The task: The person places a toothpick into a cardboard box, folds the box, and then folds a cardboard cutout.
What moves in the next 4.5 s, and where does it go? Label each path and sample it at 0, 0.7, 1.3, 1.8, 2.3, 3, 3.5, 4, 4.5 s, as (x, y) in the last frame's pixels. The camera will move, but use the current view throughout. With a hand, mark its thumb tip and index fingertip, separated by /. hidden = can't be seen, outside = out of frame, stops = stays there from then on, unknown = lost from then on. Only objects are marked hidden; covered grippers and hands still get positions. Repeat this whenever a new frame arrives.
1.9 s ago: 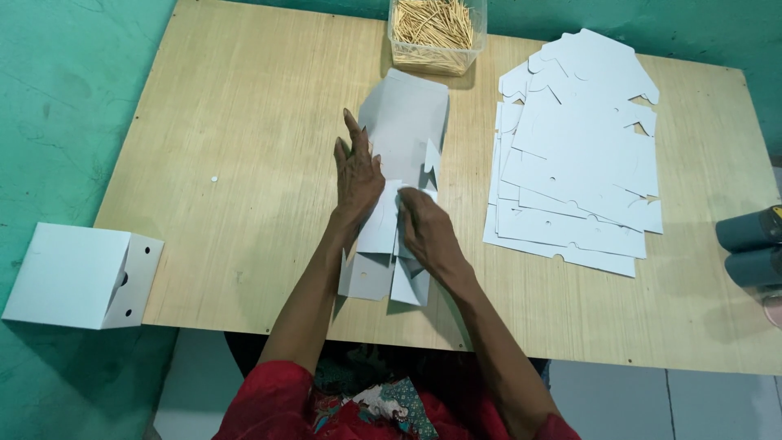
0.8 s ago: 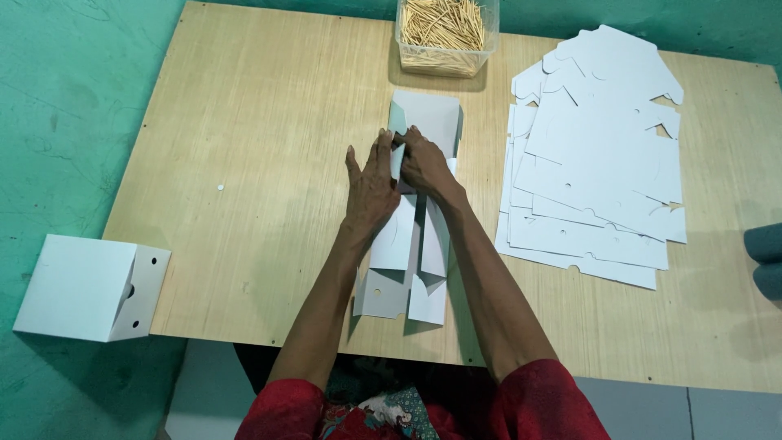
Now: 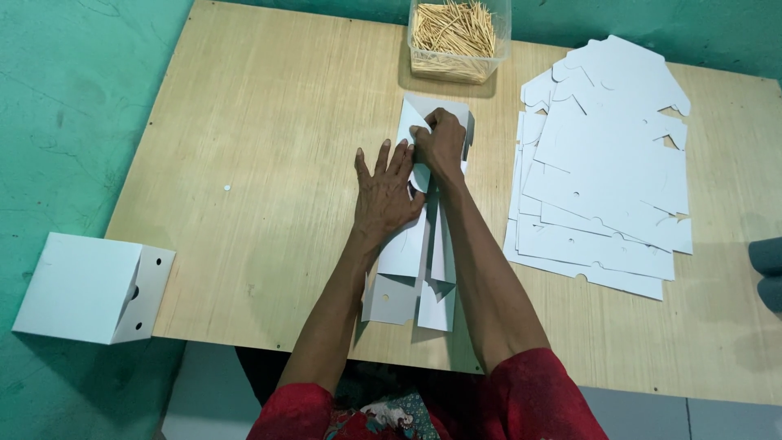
white die-cut cardboard box blank: (420, 213) (421, 217) (420, 214) (422, 213) (422, 211) (422, 212) (426, 220) (425, 219) (415, 194)
left hand: (421, 190)/(413, 147) (416, 204)/(418, 155) (420, 201)/(421, 150) (432, 199)/(421, 154) (423, 183)/(413, 151) (371, 203)/(379, 183) (392, 257)/(391, 229) (401, 267)/(400, 226) (310, 171)/(301, 145)
right hand: (413, 128)/(423, 126) (406, 146)/(396, 122) (404, 142)/(397, 112) (410, 152)/(410, 135) (414, 197)/(427, 165) (454, 195)/(447, 178) (428, 264)/(437, 232) (433, 276)/(436, 233) (416, 228)/(434, 200)

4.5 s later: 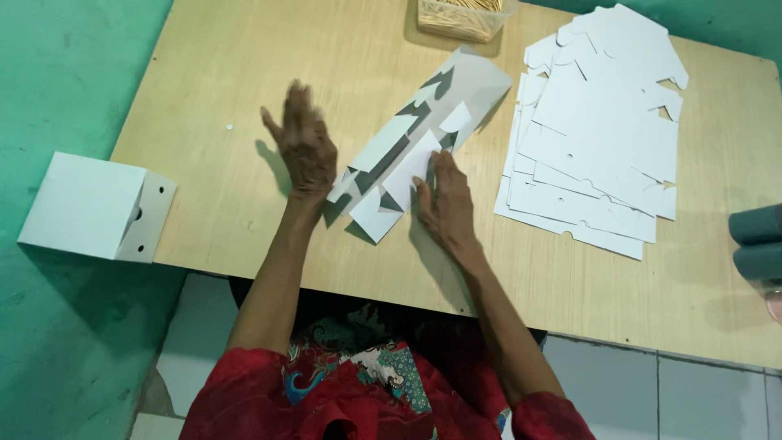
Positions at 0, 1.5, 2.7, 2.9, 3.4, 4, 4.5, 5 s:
white die-cut cardboard box blank: (417, 144) (421, 107) (411, 120) (412, 120) (415, 120) stops
left hand: (316, 112)/(309, 86) (329, 143)/(332, 134) (345, 136)/(345, 138) (346, 138)/(348, 138) (361, 143)/(360, 149) (362, 138)/(367, 138) (363, 137)/(369, 134) (370, 137)/(372, 140)
right hand: (415, 177)/(434, 153) (424, 122)/(428, 127) (400, 146)/(399, 153) (398, 144)/(401, 154) (400, 149)/(405, 160) (400, 149)/(401, 157) (399, 152)/(398, 155) (404, 144)/(399, 146)

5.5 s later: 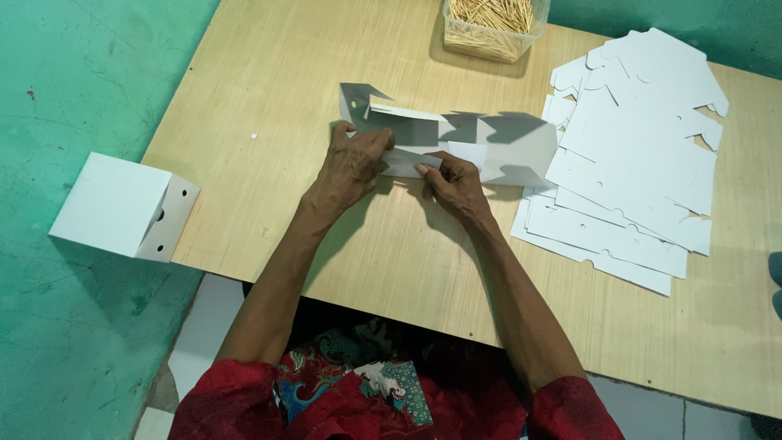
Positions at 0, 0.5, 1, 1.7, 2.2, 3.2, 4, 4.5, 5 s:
white die-cut cardboard box blank: (445, 144) (442, 166) (447, 178) (448, 182) (447, 185) (445, 187) (445, 186) (448, 186) (438, 179)
left hand: (383, 165)/(388, 146) (382, 172)/(387, 170) (381, 182)/(385, 183) (377, 179)/(386, 178) (376, 175)/(383, 155) (366, 174)/(347, 135) (369, 176)/(379, 162) (381, 184)/(380, 183) (373, 176)/(363, 186)
right hand: (421, 167)/(414, 165) (412, 180)/(411, 197) (394, 176)/(396, 189) (401, 169)/(399, 176) (391, 183)/(376, 160) (397, 176)/(382, 157) (391, 198)/(378, 172) (410, 204)/(400, 175) (428, 197)/(419, 175)

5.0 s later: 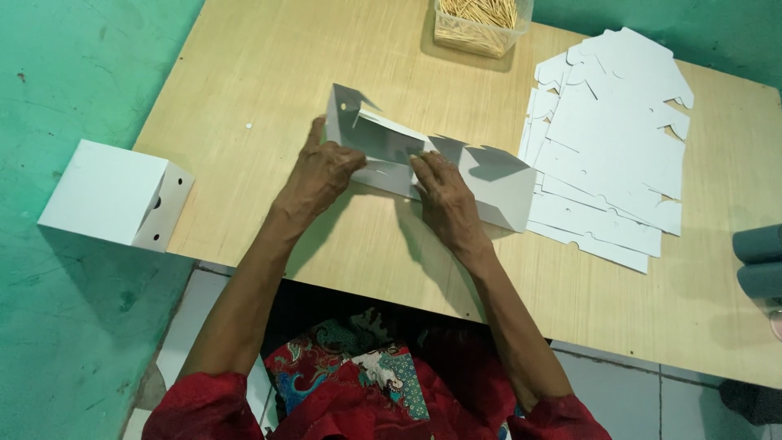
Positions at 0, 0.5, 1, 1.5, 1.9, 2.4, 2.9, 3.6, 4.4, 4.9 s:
white die-cut cardboard box blank: (428, 165) (328, 121) (354, 117) (378, 142) (383, 141) (389, 152) (388, 156) (381, 164) stops
left hand: (364, 162)/(353, 173) (319, 179)/(326, 182) (376, 139)/(378, 113) (367, 167)/(382, 148) (400, 171)/(405, 163) (427, 180)/(428, 180) (423, 181)/(421, 182) (424, 190)/(419, 196) stops
right hand: (418, 182)/(410, 159) (379, 202)/(373, 181) (372, 214)/(361, 190) (451, 190)/(451, 175) (443, 206)/(450, 190) (469, 196)/(466, 193) (472, 200)/(469, 196) (451, 205)/(458, 207) (447, 199)/(445, 195) (441, 204)/(434, 195)

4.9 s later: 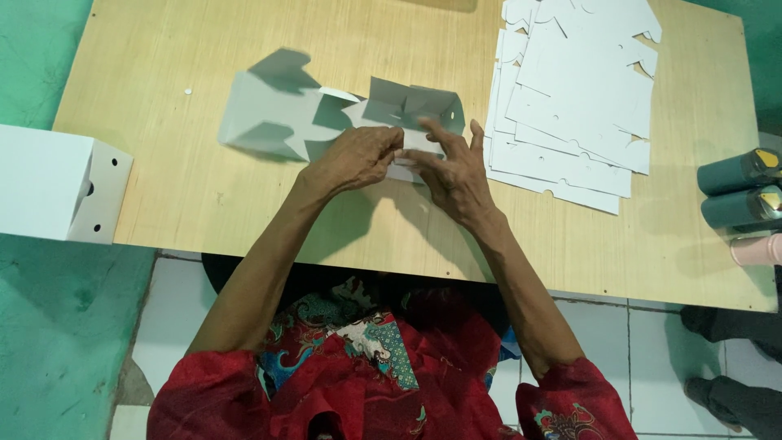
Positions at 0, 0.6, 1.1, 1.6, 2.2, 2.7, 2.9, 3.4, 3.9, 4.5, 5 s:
white die-cut cardboard box blank: (343, 121) (343, 118) (346, 117) (343, 116) (359, 105) (362, 91) (372, 91) (381, 93) (394, 93) (396, 91) (401, 90)
left hand: (390, 153)/(392, 156) (411, 167)/(424, 135) (411, 186)/(424, 129) (402, 171)/(417, 151) (324, 128)/(324, 118) (360, 140)/(366, 134) (376, 138)/(382, 133) (389, 151)/(389, 146) (395, 141)/(395, 142) (386, 144)/(416, 135) (384, 156)/(421, 120)
right hand: (412, 164)/(404, 155) (407, 195)/(422, 133) (422, 187)/(426, 129) (427, 168)/(425, 162) (431, 146)/(428, 142) (438, 141)/(432, 136) (432, 144)/(429, 141) (429, 147)/(428, 145) (429, 148)/(425, 147) (430, 150)/(417, 138) (415, 155)/(421, 114)

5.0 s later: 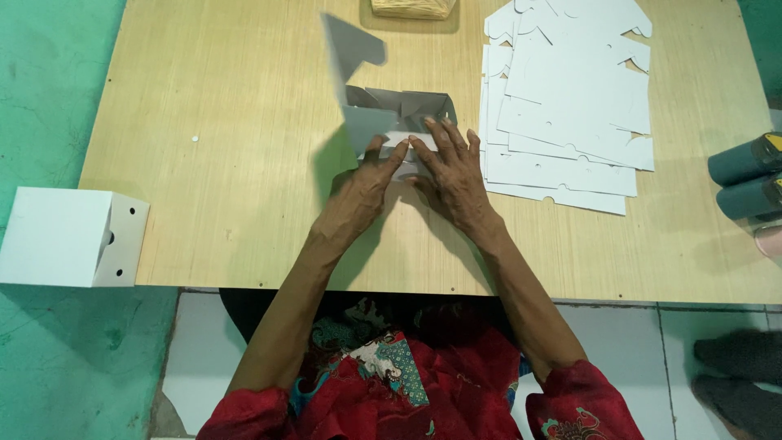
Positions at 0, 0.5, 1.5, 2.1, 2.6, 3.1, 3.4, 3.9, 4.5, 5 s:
white die-cut cardboard box blank: (385, 119) (382, 117) (388, 117) (387, 115) (397, 112) (393, 111) (396, 108) (395, 106) (389, 112) (399, 111)
left hand: (377, 182)/(407, 144) (377, 183)/(406, 136) (357, 167)/(354, 141) (359, 165)/(357, 142) (365, 165)/(361, 172) (383, 181)/(395, 164) (387, 164)/(402, 142) (389, 148)/(404, 134) (384, 156)/(387, 153) (399, 151)/(399, 159)
right hand: (407, 177)/(407, 138) (402, 162)/(401, 143) (402, 157)/(396, 153) (400, 163)/(395, 152) (406, 159)/(402, 153) (440, 160)/(425, 148) (438, 160)/(424, 150) (436, 161)/(430, 158) (433, 161)/(424, 159) (434, 159)/(424, 159)

